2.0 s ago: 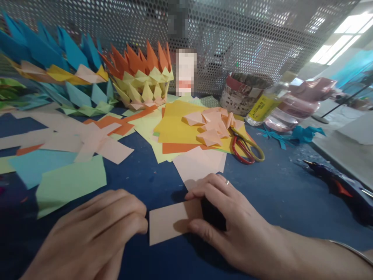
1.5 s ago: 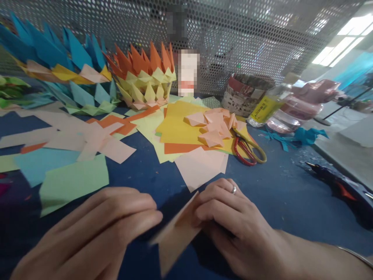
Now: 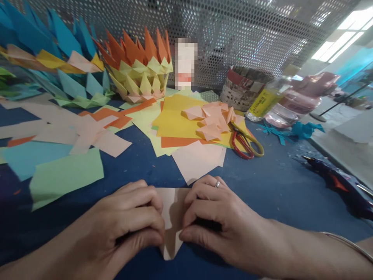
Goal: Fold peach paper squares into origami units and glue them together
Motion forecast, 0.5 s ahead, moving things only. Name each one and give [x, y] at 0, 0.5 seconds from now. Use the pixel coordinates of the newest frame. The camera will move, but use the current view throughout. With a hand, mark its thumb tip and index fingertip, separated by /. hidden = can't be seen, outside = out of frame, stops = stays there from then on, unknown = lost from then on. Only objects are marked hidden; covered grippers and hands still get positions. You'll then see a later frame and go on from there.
left hand: [162, 221]/[157, 245] [164, 218]/[156, 236]
right hand: [177, 233]/[186, 236] [176, 222]/[187, 228]

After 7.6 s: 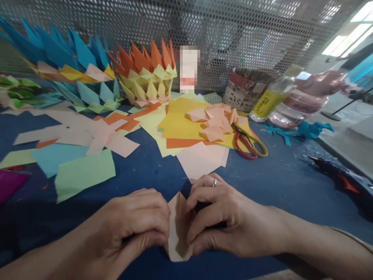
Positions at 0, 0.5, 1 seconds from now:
left hand: [165, 229]/[168, 250] [170, 225]/[172, 244] [170, 225]/[173, 243]
right hand: [186, 255]/[187, 251] [178, 227]/[190, 230] [178, 224]/[186, 227]

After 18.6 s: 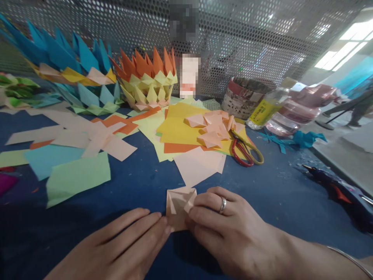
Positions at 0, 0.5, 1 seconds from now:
left hand: [153, 258]/[174, 239] [137, 249]/[168, 235] [135, 258]/[175, 224]
right hand: [193, 227]/[200, 243] [209, 200]/[186, 203] [195, 213]/[189, 226]

